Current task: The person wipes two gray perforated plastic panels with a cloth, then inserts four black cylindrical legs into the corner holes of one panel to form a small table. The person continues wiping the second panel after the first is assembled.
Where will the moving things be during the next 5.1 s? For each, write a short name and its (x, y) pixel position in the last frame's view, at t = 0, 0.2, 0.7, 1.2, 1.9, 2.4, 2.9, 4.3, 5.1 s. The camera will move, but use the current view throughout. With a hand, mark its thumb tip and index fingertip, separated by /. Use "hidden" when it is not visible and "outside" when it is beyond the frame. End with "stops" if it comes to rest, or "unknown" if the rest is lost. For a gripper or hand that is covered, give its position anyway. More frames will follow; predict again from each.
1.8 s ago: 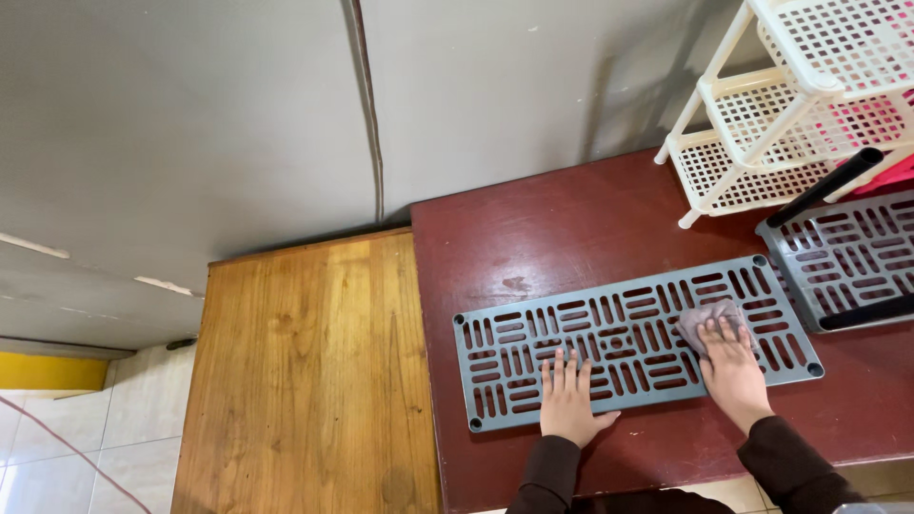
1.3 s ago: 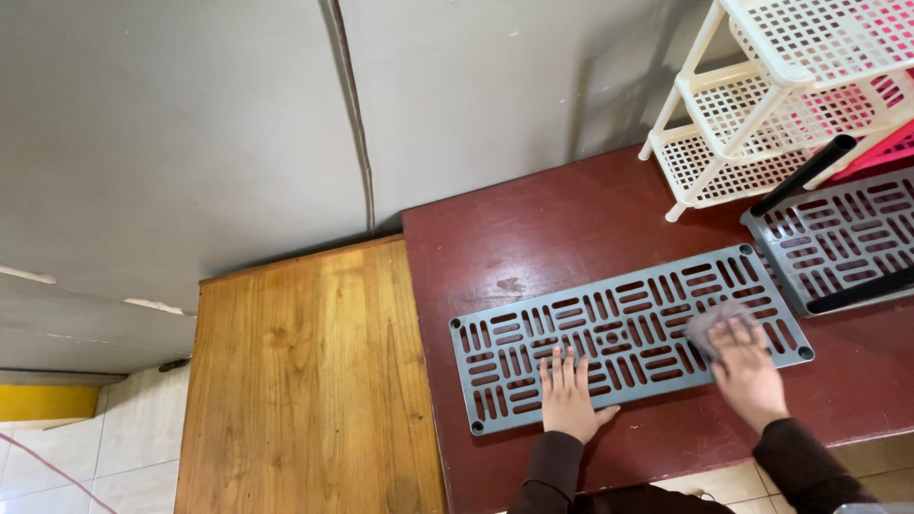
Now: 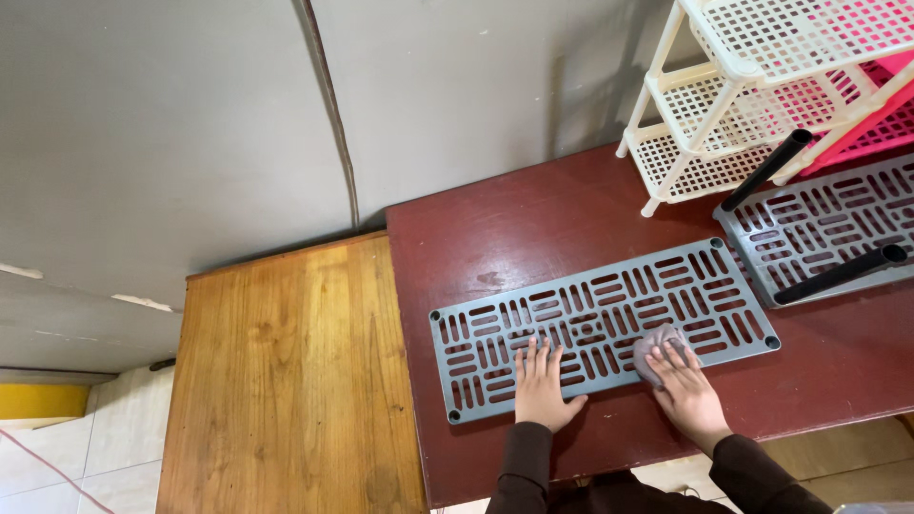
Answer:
gray cleaning cloth: (660, 351) (675, 345) (647, 347) (625, 342) (583, 341) (567, 325) (530, 334) (491, 350) (483, 328)
left hand: (582, 398)/(557, 348) (580, 400)/(556, 345) (561, 410)/(505, 361) (527, 409)/(450, 375) (521, 410)/(457, 373) (513, 411)/(460, 372) (512, 411)/(464, 367) (516, 408)/(450, 364) (515, 403)/(451, 359)
right hand: (656, 385)/(650, 357) (685, 375)/(670, 341) (643, 370)/(647, 344) (633, 367)/(624, 337) (591, 368)/(578, 336) (582, 351)/(562, 326) (549, 359)/(523, 340) (509, 363)/(480, 352) (498, 352)/(471, 331)

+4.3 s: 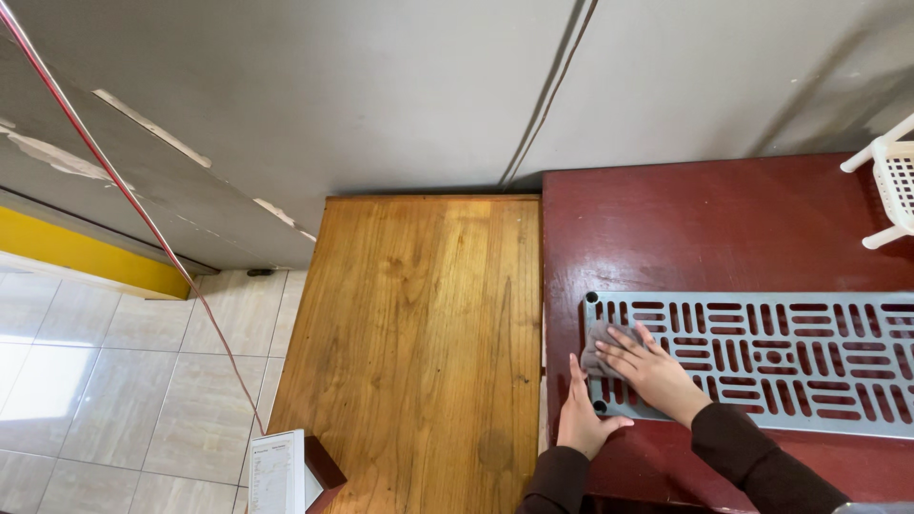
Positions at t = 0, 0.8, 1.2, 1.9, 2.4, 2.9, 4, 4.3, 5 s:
gray cleaning cloth: (610, 353) (610, 328) (608, 298) (603, 298) (638, 321) (747, 318) (737, 343) (813, 355) (842, 395)
right hand: (627, 372)/(596, 351) (620, 357)/(597, 328) (627, 321)/(598, 295) (607, 323)/(593, 293) (646, 347)/(631, 318) (734, 338)/(739, 305) (734, 375)/(728, 342) (807, 388)/(809, 357) (839, 450)/(833, 392)

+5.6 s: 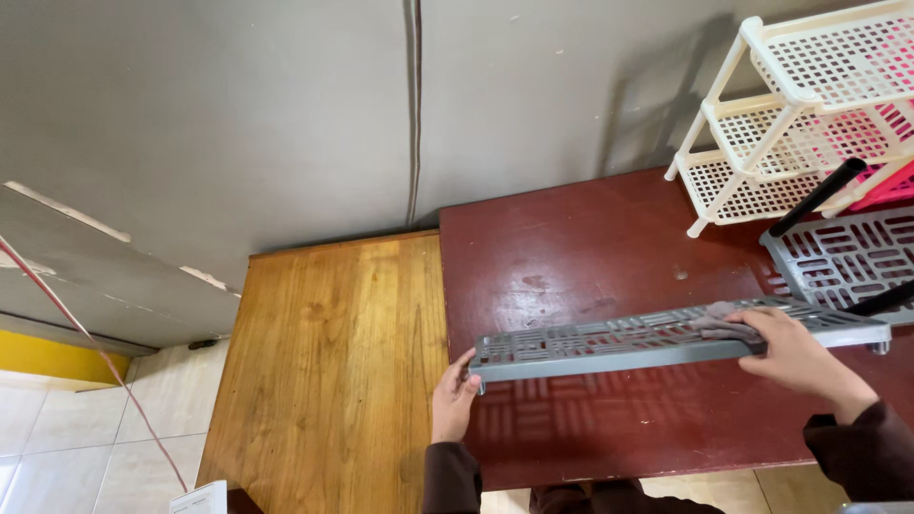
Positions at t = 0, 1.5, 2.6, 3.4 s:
gray perforated plastic panel: (671, 340) (616, 311) (621, 303) (621, 303)
gray cleaning cloth: (728, 324) (652, 313) (545, 345) (546, 344)
left hand: (478, 374)/(472, 350) (462, 315)/(459, 311) (508, 380)/(489, 344) (502, 378)/(484, 344)
right hand: (740, 360)/(730, 318) (659, 342)/(648, 316) (556, 366)/(538, 348) (560, 368)/(537, 353)

